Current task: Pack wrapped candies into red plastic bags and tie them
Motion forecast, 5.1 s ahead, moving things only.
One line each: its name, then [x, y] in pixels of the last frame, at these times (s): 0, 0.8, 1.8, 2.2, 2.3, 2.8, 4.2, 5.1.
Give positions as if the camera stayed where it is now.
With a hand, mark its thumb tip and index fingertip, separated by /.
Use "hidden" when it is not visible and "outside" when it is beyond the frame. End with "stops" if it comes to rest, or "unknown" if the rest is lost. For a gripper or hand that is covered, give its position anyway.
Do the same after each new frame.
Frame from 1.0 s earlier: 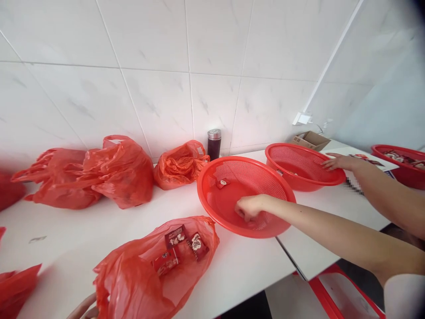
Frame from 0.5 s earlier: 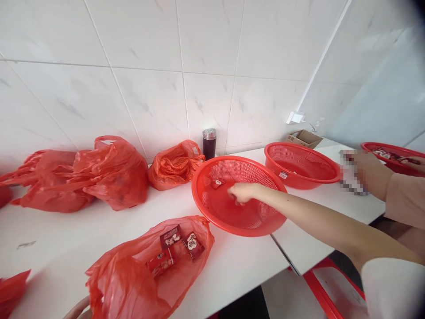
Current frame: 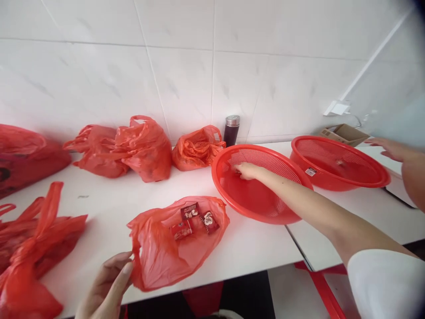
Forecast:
red plastic bag of candies: [178, 241] [152, 255] [158, 245] [152, 222] [161, 217] [153, 213] [135, 225] [154, 229]
handful of wrapped candies: [236, 169] [173, 231] hidden hidden hidden hidden hidden hidden
left hand: [133, 267]/[131, 260] [99, 263]/[92, 266] [60, 212]/[53, 253] [55, 170]/[78, 172] [66, 171]/[87, 156] [106, 185]/[98, 166] [98, 174]/[103, 181] [157, 173]/[172, 185]
right hand: [236, 176]/[235, 173] [180, 236]/[173, 235] [225, 152]/[213, 162] [219, 129]/[210, 143] [220, 125]/[209, 143] [179, 151]/[168, 155] [168, 243]/[173, 235] [187, 178]/[186, 183]

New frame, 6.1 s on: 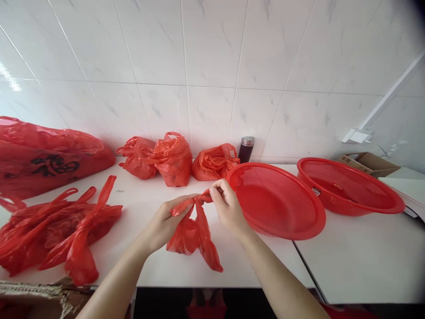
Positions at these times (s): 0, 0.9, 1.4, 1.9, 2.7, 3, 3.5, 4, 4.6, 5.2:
red plastic bag of candies: [195, 229] [179, 245] [183, 235] [190, 222] [191, 221] [191, 220] [195, 217] [197, 218] [189, 219] [169, 229]
left hand: [190, 204]/[203, 196] [172, 228]/[172, 217] [178, 216]/[184, 216] [185, 215]/[183, 213] [185, 212]/[189, 205] unknown
right hand: [210, 190]/[210, 196] [187, 213]/[192, 207] [193, 210]/[189, 213] [199, 202]/[198, 205] [197, 207]/[196, 204] [200, 206]/[196, 199] [208, 202]/[202, 198] [201, 200]/[201, 196] [205, 192]/[203, 195] [201, 201]/[206, 199]

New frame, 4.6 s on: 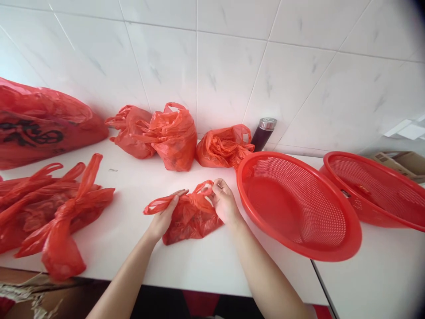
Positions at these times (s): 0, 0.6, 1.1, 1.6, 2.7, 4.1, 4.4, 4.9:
red plastic bag of candies: [191, 217] [164, 231] [160, 239] [166, 232] [69, 208] [48, 205] [46, 204] outside
left hand: [179, 195]/[188, 191] [137, 213]/[133, 221] [122, 214]/[106, 211] [158, 224]/[169, 217] [64, 207]/[63, 201] [117, 213]/[116, 206] [59, 195]/[19, 175] unknown
right hand: [211, 186]/[209, 188] [207, 199]/[214, 197] [206, 193]/[209, 192] [214, 189]/[216, 186] [202, 195]/[203, 195] [196, 200]/[196, 200] [194, 203]/[195, 203] [194, 205]/[196, 204]

